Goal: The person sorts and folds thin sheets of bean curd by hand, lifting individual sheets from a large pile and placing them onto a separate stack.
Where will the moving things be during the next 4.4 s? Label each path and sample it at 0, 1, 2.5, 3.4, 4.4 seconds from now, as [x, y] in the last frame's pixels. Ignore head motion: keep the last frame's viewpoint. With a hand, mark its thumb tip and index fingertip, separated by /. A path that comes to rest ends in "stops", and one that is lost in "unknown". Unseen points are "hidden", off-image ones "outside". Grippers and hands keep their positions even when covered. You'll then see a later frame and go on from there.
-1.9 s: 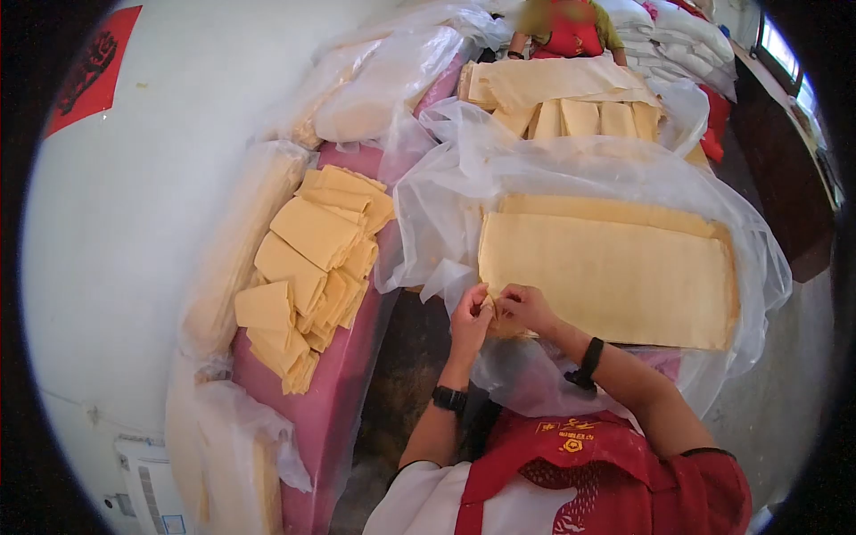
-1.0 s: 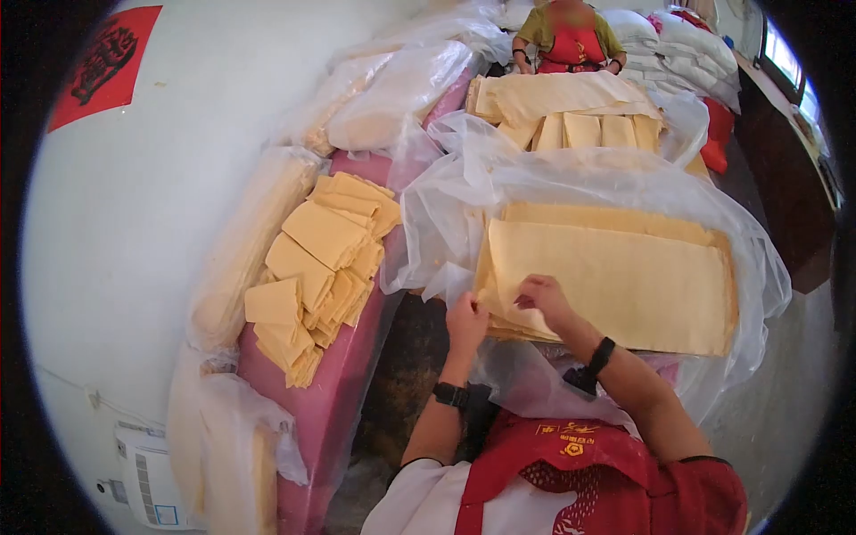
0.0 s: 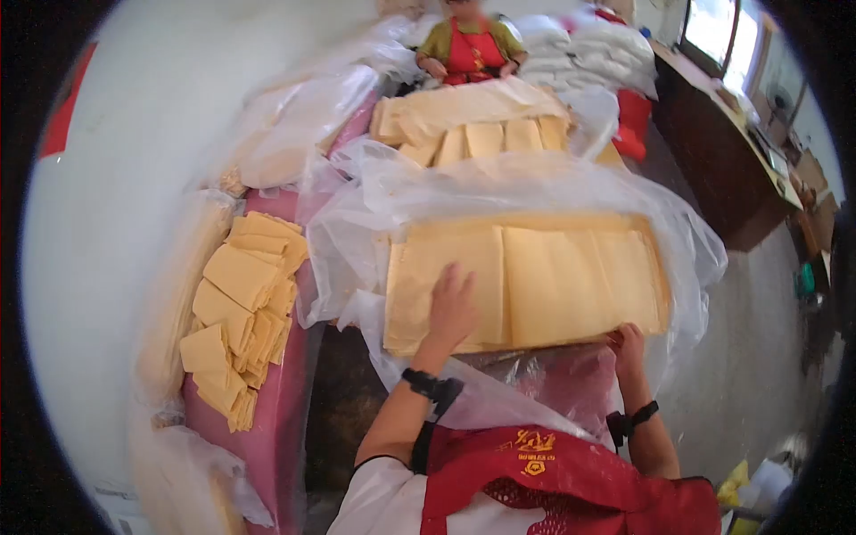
thin yellow bean curd sheet: [568, 285] [559, 281] [613, 278] [547, 285] [517, 284]
left hand: [476, 307]/[472, 273] [512, 299]/[499, 284] [538, 295]/[538, 269] [442, 315]/[454, 288] [496, 297]/[470, 265]
right hand: [623, 319]/[620, 322] [547, 301]/[552, 274] [562, 358]/[560, 339] [609, 296]/[618, 290] [493, 347]/[486, 315]

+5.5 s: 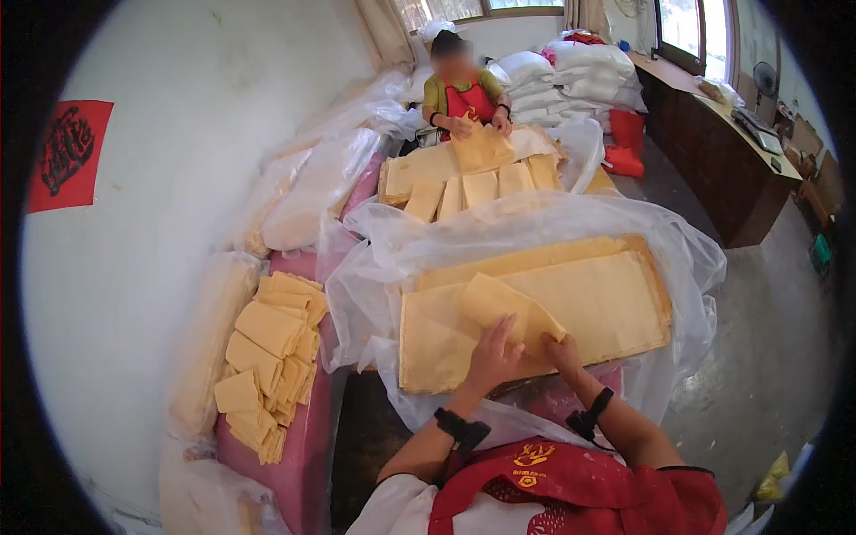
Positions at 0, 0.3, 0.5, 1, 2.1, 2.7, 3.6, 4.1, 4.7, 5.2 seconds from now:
thin yellow bean curd sheet: [512, 317] [512, 323] [515, 322] [467, 321] [251, 352] stops
thin yellow bean curd sheet: [562, 305] [562, 305] [562, 305] [562, 305] [499, 322] [546, 309] [552, 295] [585, 297] [612, 281] [626, 290]
left hand: [519, 344]/[509, 316] [521, 332]/[517, 304] [520, 330]/[505, 294] [421, 324]/[419, 317] [417, 359]/[408, 350] [457, 325]/[450, 310] [488, 315]/[486, 303] [545, 334]/[547, 309] [534, 297]/[526, 278] [547, 310]/[542, 280]
right hand: [540, 339]/[541, 338] [546, 336]/[553, 322] [548, 336]/[553, 317] [525, 303]/[517, 297] [482, 380]/[481, 364] [535, 322]/[521, 326] [525, 320]/[522, 323] [615, 316]/[618, 314] [541, 355]/[549, 318] [543, 388]/[537, 368]

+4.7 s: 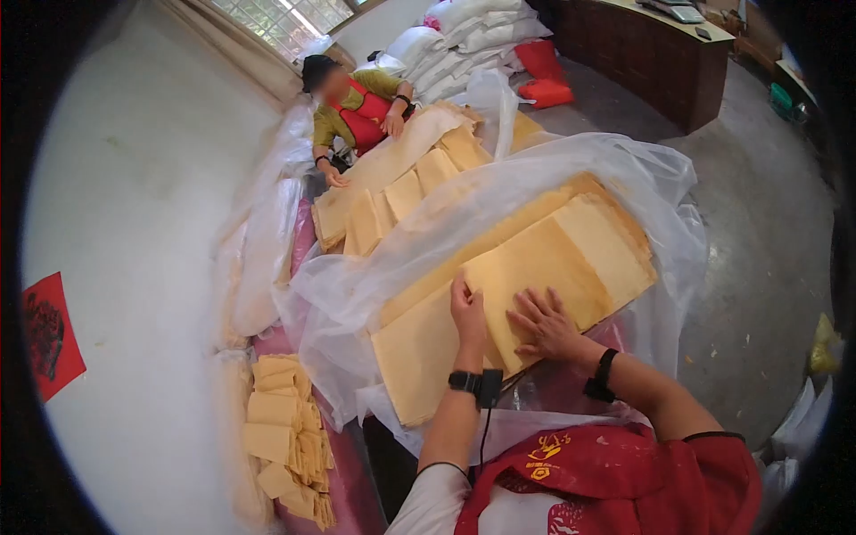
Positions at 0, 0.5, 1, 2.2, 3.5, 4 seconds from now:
thin yellow bean curd sheet: [538, 284] [550, 284] [510, 261] [469, 335] [455, 365] [453, 356]
left hand: [487, 296]/[472, 278] [500, 310]/[484, 280] [461, 293]/[460, 257] [501, 385]/[489, 351] [461, 398]/[452, 383] [462, 362]/[442, 341]
right hand: [518, 351]/[511, 311] [526, 391]/[511, 375] [570, 279]/[570, 263] [547, 324]/[543, 328] [501, 369]/[502, 354] [495, 312]/[496, 299]

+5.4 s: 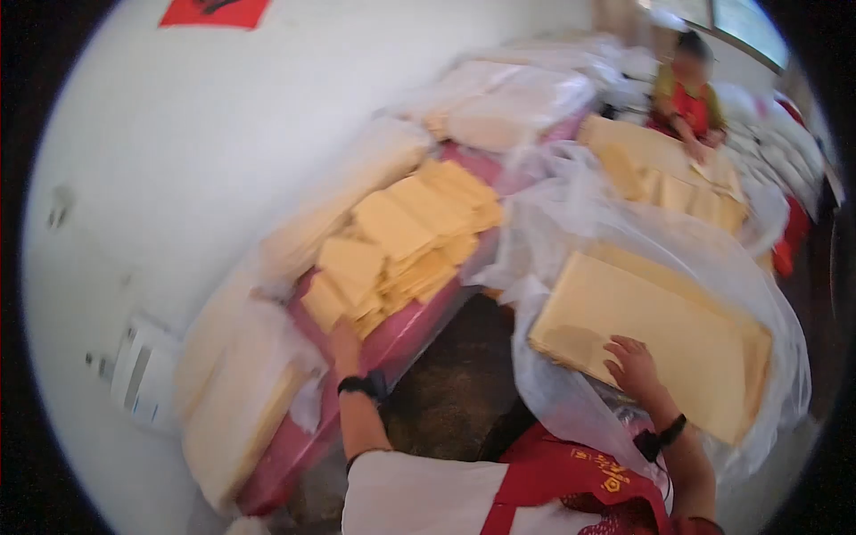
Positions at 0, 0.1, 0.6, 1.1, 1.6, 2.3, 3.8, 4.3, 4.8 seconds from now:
thin yellow bean curd sheet: [649, 334] [649, 334] [649, 334] [660, 344] [667, 343] [672, 350] [704, 322] [668, 351] [649, 341]
left hand: [349, 323]/[339, 306] [375, 317]/[362, 300] [552, 322]/[552, 300] [573, 304]/[572, 308] [580, 296]/[582, 310] [618, 327]/[630, 303] [745, 305]/[746, 294] [614, 336]/[616, 328] [624, 340]/[629, 331]
right hand: [610, 363]/[610, 346] [615, 370]/[619, 349] [616, 380]/[621, 357] [606, 380]/[621, 354] [578, 325]/[589, 322] [706, 388]/[702, 386] [697, 374]/[707, 361] [745, 385]/[747, 382] [681, 367]/[689, 363]

